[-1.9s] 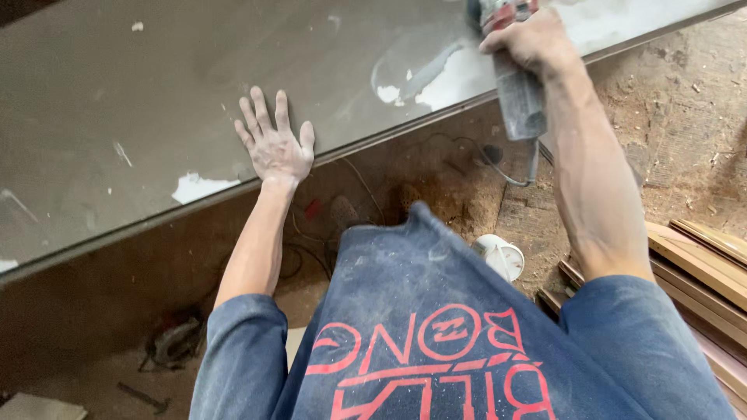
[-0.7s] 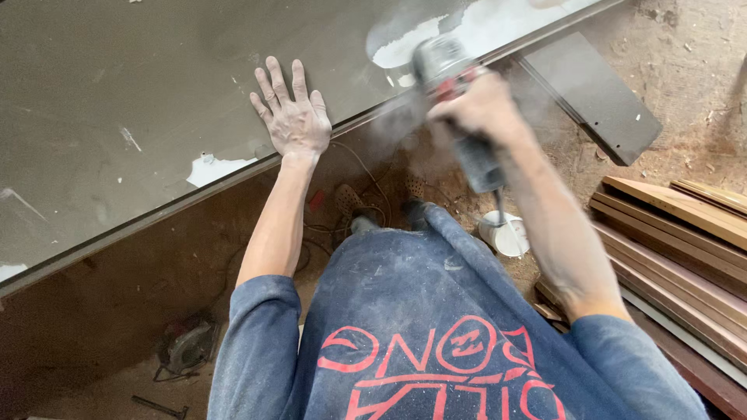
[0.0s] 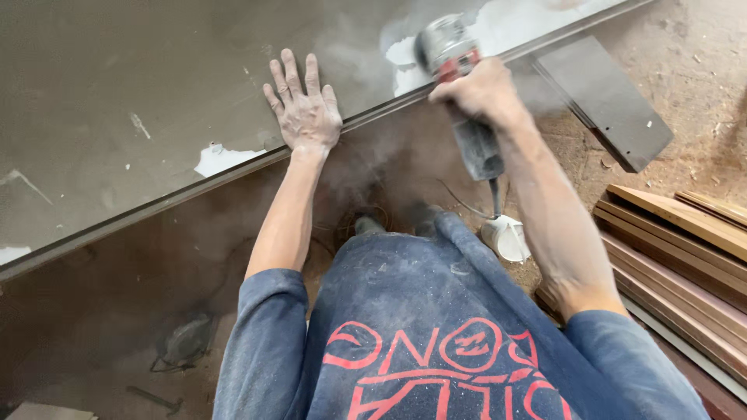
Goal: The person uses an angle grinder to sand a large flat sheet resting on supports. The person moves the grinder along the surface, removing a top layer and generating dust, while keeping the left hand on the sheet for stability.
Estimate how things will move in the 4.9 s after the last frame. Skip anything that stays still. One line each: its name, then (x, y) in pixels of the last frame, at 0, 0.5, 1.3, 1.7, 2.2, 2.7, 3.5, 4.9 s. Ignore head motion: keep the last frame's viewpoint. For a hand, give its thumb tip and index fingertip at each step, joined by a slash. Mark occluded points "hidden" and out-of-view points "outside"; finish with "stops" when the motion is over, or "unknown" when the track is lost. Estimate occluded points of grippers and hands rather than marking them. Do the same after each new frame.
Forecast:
grey and red corded angle grinder: (465, 96) (446, 97) (494, 77) (502, 103) (436, 96) (436, 102) (510, 58) outside
left hand: (329, 90)/(307, 54) (337, 95)/(312, 60) (342, 98)/(313, 62) (341, 96)/(313, 61) (330, 87)/(304, 57) (338, 84)/(314, 55) (354, 101)/(316, 60) (335, 112)/(298, 76)
right hand: (429, 100)/(453, 87) (416, 102)/(435, 79) (465, 78)/(485, 57) (481, 100)/(499, 85) (411, 106)/(430, 92) (408, 114)/(428, 94) (490, 53)/(506, 34) outside

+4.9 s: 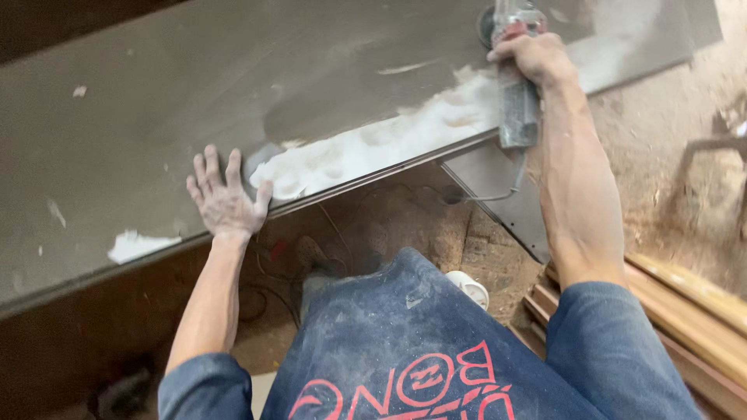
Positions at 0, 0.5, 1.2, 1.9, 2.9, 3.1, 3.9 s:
grey and red corded angle grinder: (516, 68) (357, 108) (290, 200) (235, 234) (279, 219) (271, 201) (232, 213)
left hand: (271, 186)/(237, 154) (280, 145)/(251, 116) (159, 193)/(132, 172) (155, 195)/(130, 173) (183, 187)/(143, 164) (183, 186)/(139, 162) (170, 193)/(126, 175)
right hand: (489, 52)/(498, 50) (333, 114)/(344, 103) (258, 211)/(282, 177) (208, 249)/(246, 213) (249, 224)/(280, 194) (233, 213)/(260, 191) (204, 229)/(227, 198)

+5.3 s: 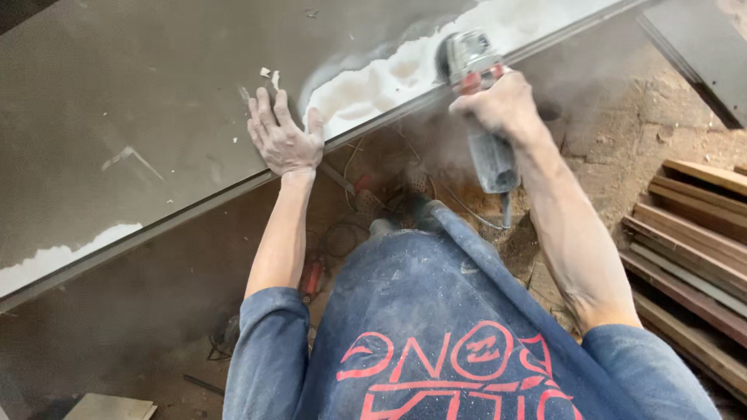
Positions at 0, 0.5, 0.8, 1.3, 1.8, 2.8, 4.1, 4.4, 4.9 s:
grey and red corded angle grinder: (482, 110) (445, 122) (463, 122) (414, 144) (510, 66) (379, 98) (375, 151) (370, 140) (322, 172)
left hand: (314, 110)/(281, 92) (308, 116)/(275, 96) (303, 121)/(275, 101) (296, 127)/(275, 108) (291, 132)/(273, 111) (246, 122)/(228, 104) (254, 139)/(227, 114) stops
right hand: (456, 108)/(473, 88) (417, 120)/(440, 101) (439, 126)/(466, 108) (392, 157)/(406, 140) (488, 73)/(493, 41) (354, 117)/(365, 83) (346, 165)/(367, 134) (328, 158)/(343, 131) (308, 177)/(336, 142)

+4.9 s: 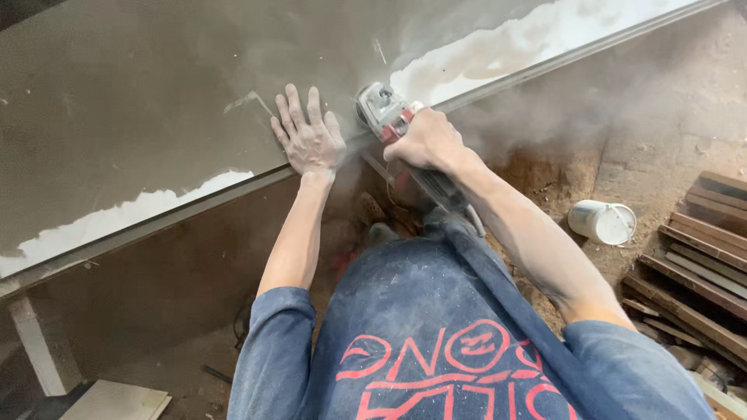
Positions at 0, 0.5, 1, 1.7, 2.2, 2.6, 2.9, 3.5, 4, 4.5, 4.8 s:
grey and red corded angle grinder: (409, 145) (523, 73) (423, 104) (506, 23) outside outside outside (461, 14) (351, 142) (463, 110) (444, 111)
left hand: (331, 117)/(312, 88) (332, 119)/(310, 94) (329, 121)/(305, 96) (347, 118)/(320, 89) (343, 110)/(315, 83) (341, 108)/(313, 81) (344, 96)/(315, 66) (258, 108)/(238, 88) (260, 121)/(233, 93) stops
right hand: (398, 147)/(422, 117) (492, 67)/(499, 58) (400, 113)/(416, 96) (483, 21)/outside (348, 5)/outside outside outside (428, 16)/outside (330, 160)/(361, 117) (432, 116)/(448, 103) (413, 126)/(437, 116)

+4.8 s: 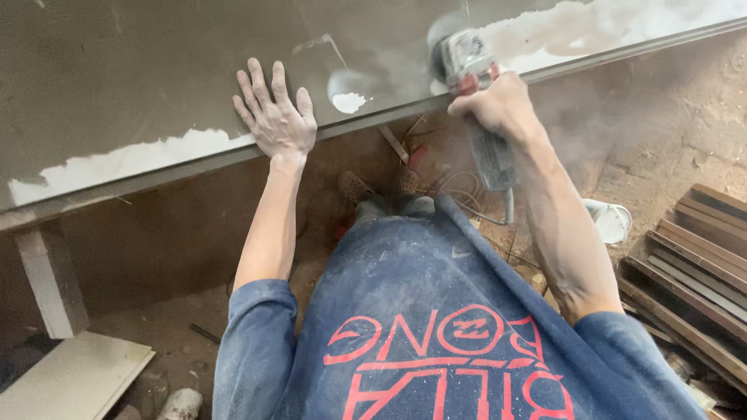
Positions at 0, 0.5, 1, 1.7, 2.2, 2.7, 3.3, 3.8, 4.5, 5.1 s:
grey and red corded angle grinder: (480, 107) (440, 119) (413, 117) (533, 56) (421, 83) (465, 87) (321, 163) (343, 166) (393, 151) (447, 145)
left hand: (302, 91)/(275, 61) (300, 89)/(272, 61) (310, 88)/(276, 59) (301, 91)/(266, 63) (299, 89)/(269, 60) (316, 88)/(285, 58) (242, 118)/(226, 89) (243, 117)/(224, 84) (254, 114)/(217, 79) (254, 118)/(217, 84)
right hand: (450, 118)/(471, 111) (426, 124)/(439, 96) (394, 128)/(409, 102) (508, 56)/(534, 28) (406, 96)/(411, 71) (445, 85)/(464, 61) (298, 174)/(325, 152) (316, 170)/(338, 144) (365, 151)/(383, 134) (423, 136)/(435, 125)

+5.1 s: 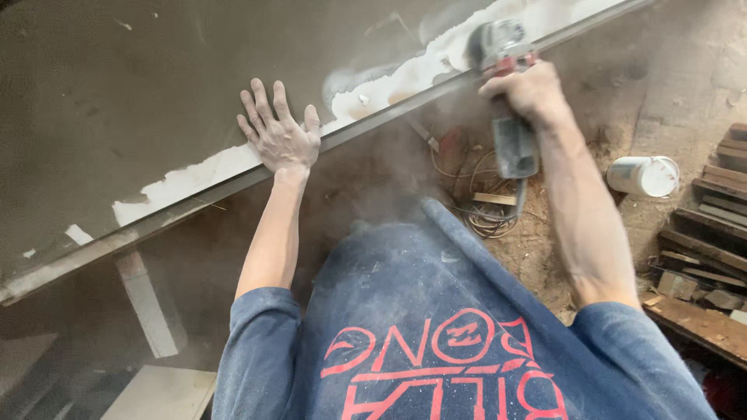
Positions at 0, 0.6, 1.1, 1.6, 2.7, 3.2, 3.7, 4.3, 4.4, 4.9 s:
grey and red corded angle grinder: (510, 97) (468, 102) (439, 90) (419, 86) (368, 97) (351, 100) (369, 106) (441, 72) (443, 68) (381, 97)
left hand: (311, 111)/(276, 82) (309, 112)/(274, 84) (310, 110)/(276, 82) (308, 108)/(274, 81) (254, 112)/(229, 89) (259, 114)/(236, 90) (271, 119)/(233, 98) (272, 122)/(230, 101) stops
right hand: (485, 92)/(493, 80) (449, 100)/(466, 86) (409, 93)/(422, 81) (398, 91)/(412, 73) (342, 122)/(352, 102) (329, 119)/(340, 100) (347, 120)/(360, 98) (422, 74)/(432, 64) (417, 71)/(427, 63) (361, 102)/(386, 76)

